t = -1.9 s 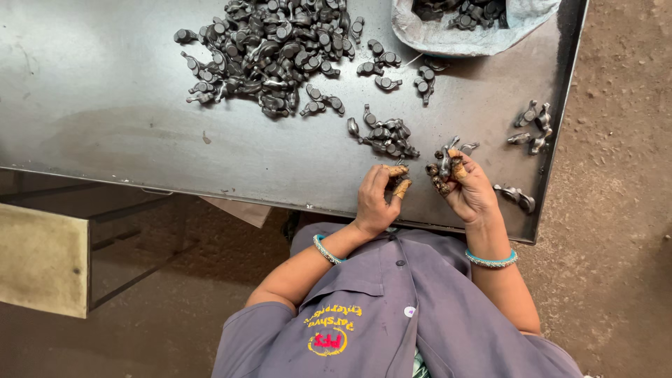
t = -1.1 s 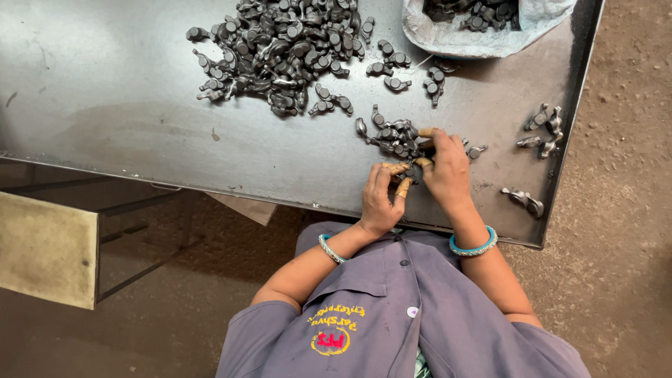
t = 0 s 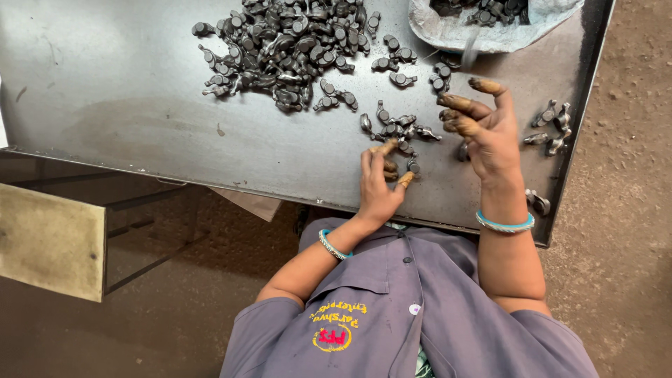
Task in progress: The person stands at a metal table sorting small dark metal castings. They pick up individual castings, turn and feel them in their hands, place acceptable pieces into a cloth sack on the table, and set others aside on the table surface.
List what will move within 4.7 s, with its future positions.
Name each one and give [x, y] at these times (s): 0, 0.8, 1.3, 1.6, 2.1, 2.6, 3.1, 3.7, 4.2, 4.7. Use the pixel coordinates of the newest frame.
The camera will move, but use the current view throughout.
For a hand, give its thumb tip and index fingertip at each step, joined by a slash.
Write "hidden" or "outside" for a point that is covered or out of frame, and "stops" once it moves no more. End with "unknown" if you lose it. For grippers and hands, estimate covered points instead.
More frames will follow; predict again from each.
dark metal casting: [366, 124] [366, 124] [366, 124] [366, 124] [366, 124] [364, 125] [370, 139] hidden hidden hidden
dark metal casting: hidden [431, 156] [431, 174] hidden hidden hidden hidden hidden hidden hidden
dark metal casting: hidden hidden hidden [424, 165] [429, 165] [436, 173] hidden hidden hidden hidden
dark metal casting: hidden hidden hidden hidden hidden hidden [424, 139] [432, 171] [421, 174] hidden
left hand: [406, 178]/[391, 144] [422, 172]/[419, 147] [429, 179]/[421, 176] [436, 126]/[429, 111] [407, 145]/[397, 124] [386, 149]/[359, 105] [388, 153]/[373, 120] [409, 176]/[418, 157] [404, 177]/[410, 154] [402, 167]/[387, 109]
right hand: [460, 122]/[478, 90] [451, 157]/[451, 143] [439, 170]/[435, 172] [435, 165]/[441, 159] [436, 173]/[443, 155] [443, 172]/[435, 162] [424, 151]/[435, 127] [449, 169]/[440, 164] [434, 169]/[438, 163] [427, 146]/[429, 129]

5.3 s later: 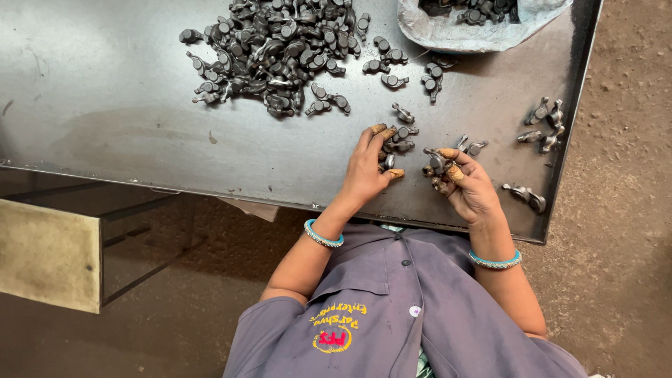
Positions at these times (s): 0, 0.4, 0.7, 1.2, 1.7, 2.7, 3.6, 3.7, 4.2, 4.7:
dark metal casting: [436, 161] [437, 117] hidden hidden hidden hidden hidden hidden hidden hidden
dark metal casting: hidden [403, 145] [403, 146] [435, 164] [430, 161] hidden hidden hidden hidden hidden
dark metal casting: hidden hidden hidden hidden hidden hidden [408, 140] [408, 140] [408, 140] [435, 149]
left hand: [399, 172]/[390, 131] [396, 174]/[387, 134] [389, 176]/[381, 136] [395, 177]/[385, 137] [395, 176]/[385, 137] [413, 171]/[408, 148] [404, 156]/[398, 150] [402, 154]/[397, 150] [386, 149]/[378, 147] [392, 153]/[385, 149]
right hand: [450, 166]/[441, 154] [449, 133]/[457, 109] [408, 159]/[401, 147] [446, 166]/[440, 153] [424, 165]/[422, 155] [437, 164]/[446, 147] [430, 166]/[430, 153] [428, 168]/[426, 158] [407, 143]/[428, 122] [439, 149]/[441, 138]

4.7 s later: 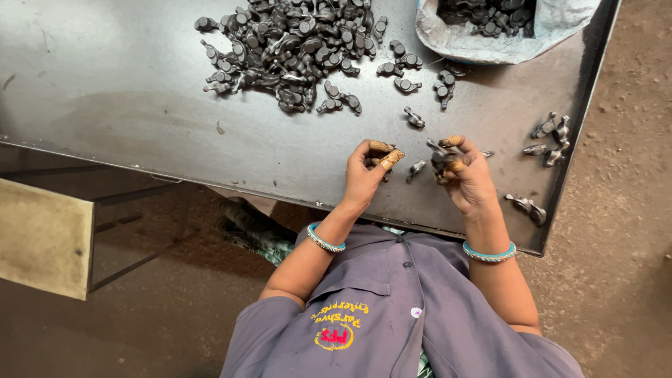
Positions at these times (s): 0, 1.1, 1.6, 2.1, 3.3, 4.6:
heap of dark metal castings: [294, 49] [294, 49] [294, 49] [297, 49] [368, 85] [358, 68]
dark metal casting: [416, 170] [416, 172] [439, 171] hidden hidden hidden
left hand: [398, 156]/[391, 152] [397, 159]/[394, 148] [379, 141]/[363, 120] [292, 114]/[265, 29] [401, 175]/[389, 118] [305, 107]/[314, 51]
right hand: [445, 156]/[447, 145] [417, 176]/[423, 161] [449, 171]/[441, 161] [409, 131]/[424, 107] [437, 131]/[450, 101] [432, 160]/[421, 145]

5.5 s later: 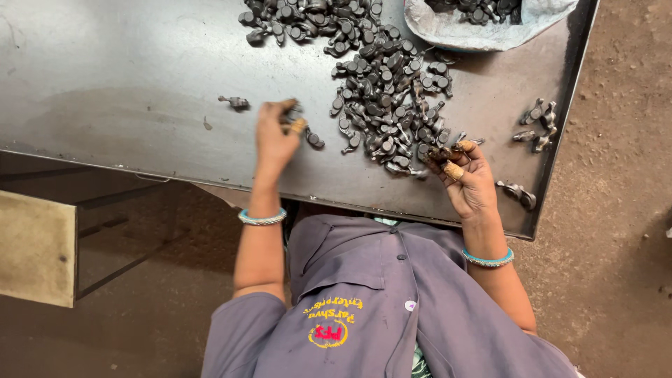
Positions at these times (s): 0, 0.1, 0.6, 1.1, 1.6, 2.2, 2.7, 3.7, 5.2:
heap of dark metal castings: [388, 94] [388, 94] [388, 94] [392, 79] [390, 66] stops
dark metal casting: [236, 103] [236, 103] [236, 103] [236, 103] [236, 103] [239, 104] [336, 144] hidden hidden
dark metal casting: hidden [415, 189] [417, 200] [424, 171] [435, 169] [443, 148] hidden hidden hidden
left hand: [305, 119]/[296, 97] [328, 121]/[322, 99] [381, 188]/[345, 127] [407, 142]/[368, 83] [402, 153]/[389, 122] [269, 104]/[236, 85] [346, 146]/[336, 134] [391, 165]/[390, 164] [379, 143]/[375, 96]
right hand: [449, 166]/[459, 149] [448, 165]/[460, 149] [403, 209]/[416, 183] [418, 181]/[433, 158] [443, 170]/[441, 158] [451, 150]/[453, 129] [402, 144]/[401, 127] [418, 172]/[426, 165] [400, 133]/[401, 99]

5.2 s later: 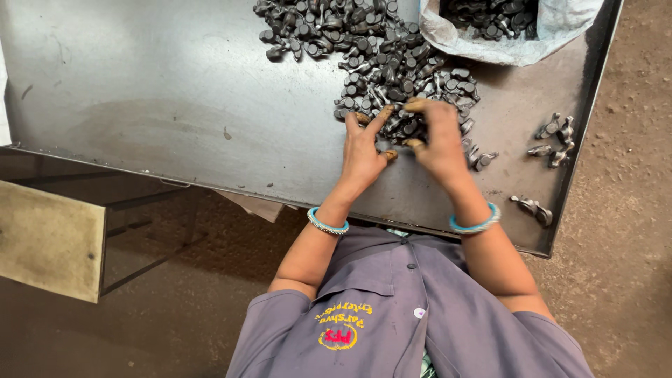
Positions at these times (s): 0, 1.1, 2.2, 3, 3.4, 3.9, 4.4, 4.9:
left hand: [391, 154]/[388, 109] [399, 175]/[397, 153] [382, 167]/[381, 153] [394, 167]/[391, 162] [402, 171]/[403, 167] [406, 172]/[404, 169] [396, 160]/[387, 144] [408, 168]/[411, 148]
right hand: [412, 145]/[414, 112] [469, 175]/[459, 166] [416, 191]/[423, 180] [489, 144]/[498, 119] [433, 171]/[427, 165] [434, 176]/[424, 177] [418, 152]/[438, 126] [444, 164]/[442, 155]

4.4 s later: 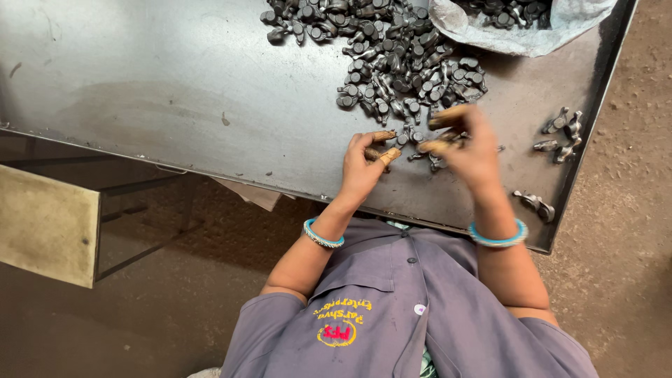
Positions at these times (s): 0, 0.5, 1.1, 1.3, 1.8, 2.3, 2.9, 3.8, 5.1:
dark metal casting: hidden hidden hidden hidden [422, 171] [458, 169] hidden hidden hidden
left hand: [398, 151]/[390, 135] [411, 160]/[414, 139] [400, 153]/[402, 138] [398, 152]/[400, 137] [397, 153]/[398, 136] [397, 153]/[397, 137] [399, 153]/[398, 133] [416, 168]/[418, 162] [406, 160]/[414, 142]
right hand: [422, 144]/[443, 118] [447, 157]/[445, 148] [449, 174]/[447, 157] [441, 166]/[451, 135] [419, 177]/[431, 161] [470, 161]/[460, 162] [424, 185]/[434, 171] [450, 169]/[446, 166] [459, 175]/[446, 163]

